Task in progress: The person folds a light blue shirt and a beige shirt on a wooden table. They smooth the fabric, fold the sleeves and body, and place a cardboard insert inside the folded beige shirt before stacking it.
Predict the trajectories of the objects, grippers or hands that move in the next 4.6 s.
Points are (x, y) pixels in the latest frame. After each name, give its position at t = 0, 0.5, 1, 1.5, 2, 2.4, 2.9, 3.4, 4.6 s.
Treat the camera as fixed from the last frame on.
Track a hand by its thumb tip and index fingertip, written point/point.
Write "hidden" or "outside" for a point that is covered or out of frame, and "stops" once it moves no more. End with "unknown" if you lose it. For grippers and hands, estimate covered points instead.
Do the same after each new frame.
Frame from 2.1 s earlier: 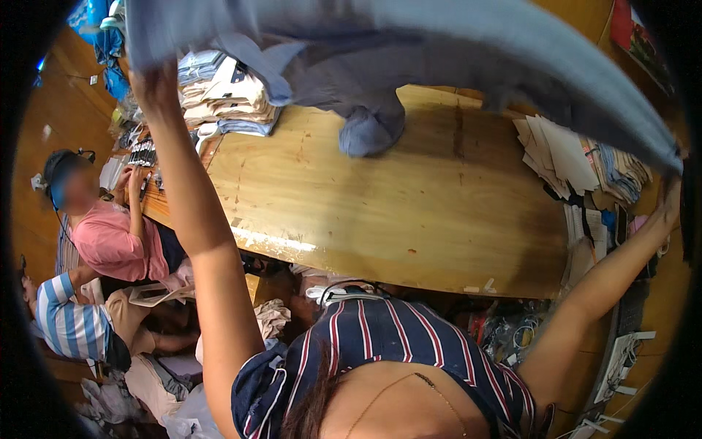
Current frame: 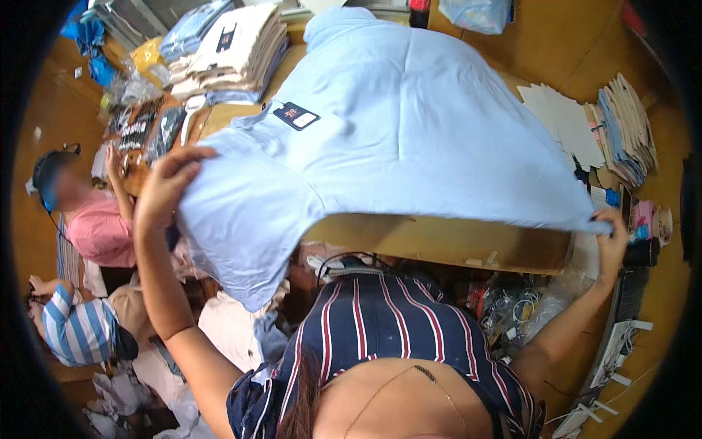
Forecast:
light blue shirt: (389, 137) (397, 178) (399, 177) (386, 165) (395, 175) (391, 180) (404, 181) (402, 175) (405, 173)
left hand: (186, 165)/(198, 148) (288, 227)/(278, 209) (326, 186)/(317, 167) (328, 182)/(316, 166) (268, 168)/(261, 149) (270, 201)/(249, 178) (270, 187)/(264, 171) (306, 104)/(304, 93) (299, 178)/(287, 155)
right hand: (609, 221)/(610, 210) (519, 262)/(530, 252) (532, 266)/(541, 263) (486, 235)/(495, 229) (509, 260)/(513, 256) (519, 295)/(523, 292) (514, 217)/(526, 203) (493, 110)/(499, 104) (565, 160)/(572, 151)

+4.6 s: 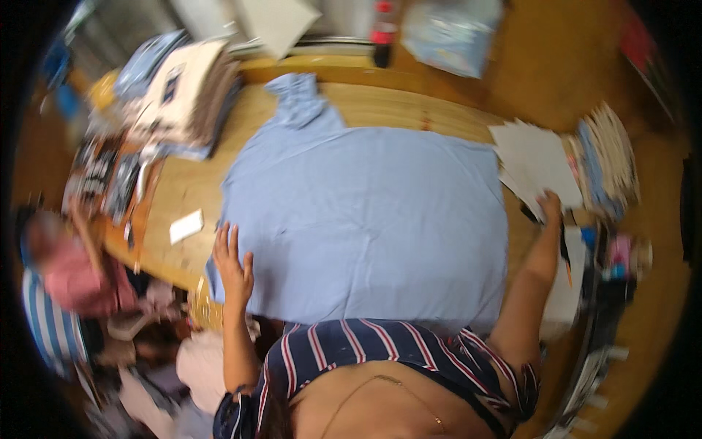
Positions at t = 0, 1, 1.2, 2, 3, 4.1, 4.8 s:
light blue shirt: (367, 225) (367, 225) (367, 225) (367, 225) (361, 254) (344, 263) (336, 274)
cardboard insert sheet: (540, 167) (268, 252) (262, 250) (263, 243) (250, 242) stops
left hand: (250, 251)/(235, 227) (201, 281)/(191, 279) (237, 286)/(227, 276) (243, 283)/(234, 275) (222, 229)/(223, 212) (242, 284)/(236, 265) (228, 266)/(234, 229)
right hand: (537, 199)/(545, 189) (329, 207)/(328, 203) (327, 201)/(326, 197) (331, 201)/(333, 192) (527, 261)/(524, 248) (334, 135)/(327, 124) (349, 298)/(359, 269)

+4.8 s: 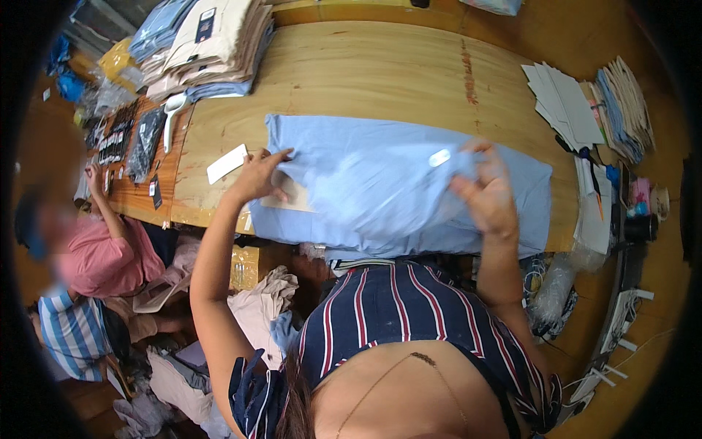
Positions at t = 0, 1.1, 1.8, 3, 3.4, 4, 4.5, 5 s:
light blue shirt: (400, 192) (410, 177) (411, 168) (431, 177) (424, 181) (430, 196) (417, 168) (406, 173)
left hand: (282, 193)/(290, 152) (308, 129)/(295, 109) (325, 249)/(313, 242) (228, 287)/(218, 253) (213, 237)/(192, 203) (215, 303)/(211, 290) (286, 96)/(283, 89) (264, 189)/(258, 179)
right hand: (448, 180)/(457, 149) (510, 141)/(517, 125) (524, 245)/(531, 228) (563, 252)/(566, 249) (537, 262)/(532, 247) (586, 255)/(587, 249) (542, 157)/(549, 151) (524, 144)/(535, 128)

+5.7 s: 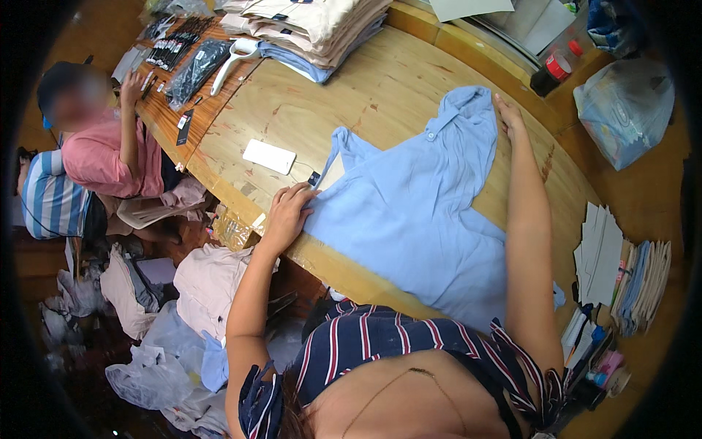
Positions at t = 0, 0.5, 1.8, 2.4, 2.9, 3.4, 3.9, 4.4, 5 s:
light blue shirt: (422, 219) (414, 217) (451, 239) (423, 240) (398, 230) (407, 231) (407, 231) (393, 228) (391, 234)
left hand: (309, 210)/(315, 192) (311, 202)/(314, 179) (414, 234)/(430, 210) (466, 297)/(486, 277) (457, 241)/(461, 197) (462, 268)/(476, 239) (459, 316)/(476, 285) (459, 298)/(477, 283) (333, 229)/(325, 222)
right hand: (491, 100)/(494, 106) (525, 83)/(530, 48) (520, 319)/(537, 330) (513, 312)/(522, 314) (447, 308)/(453, 290) (506, 241)/(512, 235) (451, 249)/(453, 223) (500, 264)/(491, 247) (390, 166)/(396, 161)

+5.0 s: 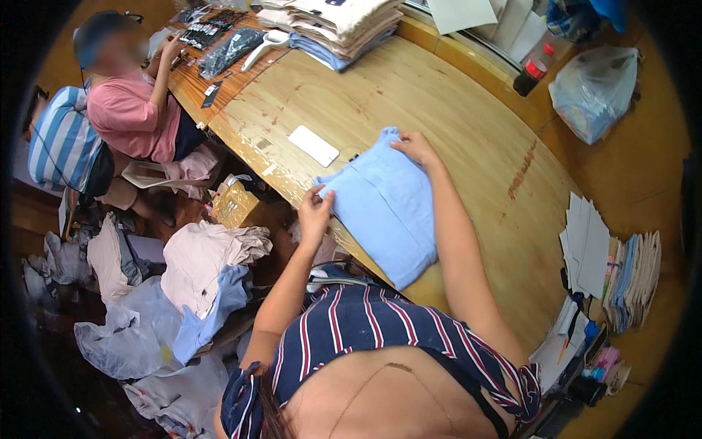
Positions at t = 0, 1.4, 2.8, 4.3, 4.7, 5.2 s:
light blue shirt: (386, 209) (394, 201) stops
black thread snips: hidden hidden hidden (430, 233) (430, 229) (516, 245)
left hand: (332, 191)/(325, 188) (353, 220)/(351, 217) (393, 232)/(403, 215) (429, 214)/(426, 212) (430, 209)/(426, 207) (262, 211)/(266, 195)
right hand: (388, 144)/(394, 143) (555, 326)/(556, 323) (593, 300)/(598, 288) (423, 240)/(436, 238) (423, 236)/(434, 234) (507, 246)/(519, 240)

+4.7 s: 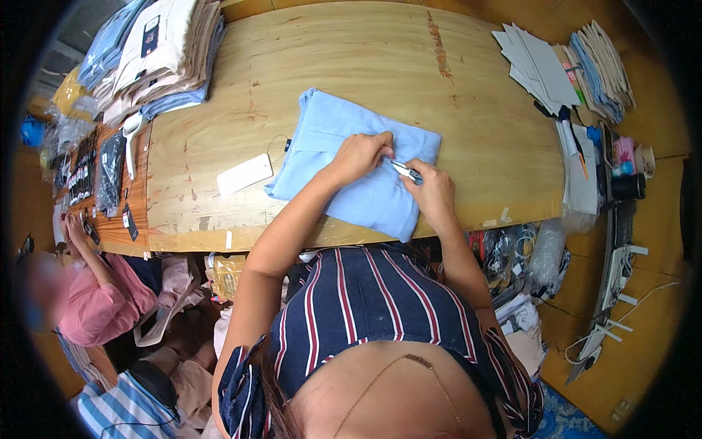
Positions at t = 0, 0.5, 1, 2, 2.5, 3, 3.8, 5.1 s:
light blue shirt: (356, 165) (353, 167) (355, 170) (296, 113) (333, 167) (337, 165) (329, 164) (325, 172)
black thread snips: (407, 172) (487, 121) (513, 148) stops
left hand: (389, 150)/(384, 151) (257, 280)/(248, 266) (291, 183)/(289, 172) (268, 180)/(265, 171) (302, 200)/(304, 179) (311, 129)/(290, 112) (353, 185)/(351, 175) (298, 223)/(265, 215)
right hand: (402, 177)/(410, 167) (477, 124)/(483, 111) (311, 111)/(305, 88) (388, 99)/(368, 93) (379, 123)/(359, 122) (317, 85)/(307, 86) (325, 123)/(318, 105) (380, 182)/(366, 167)

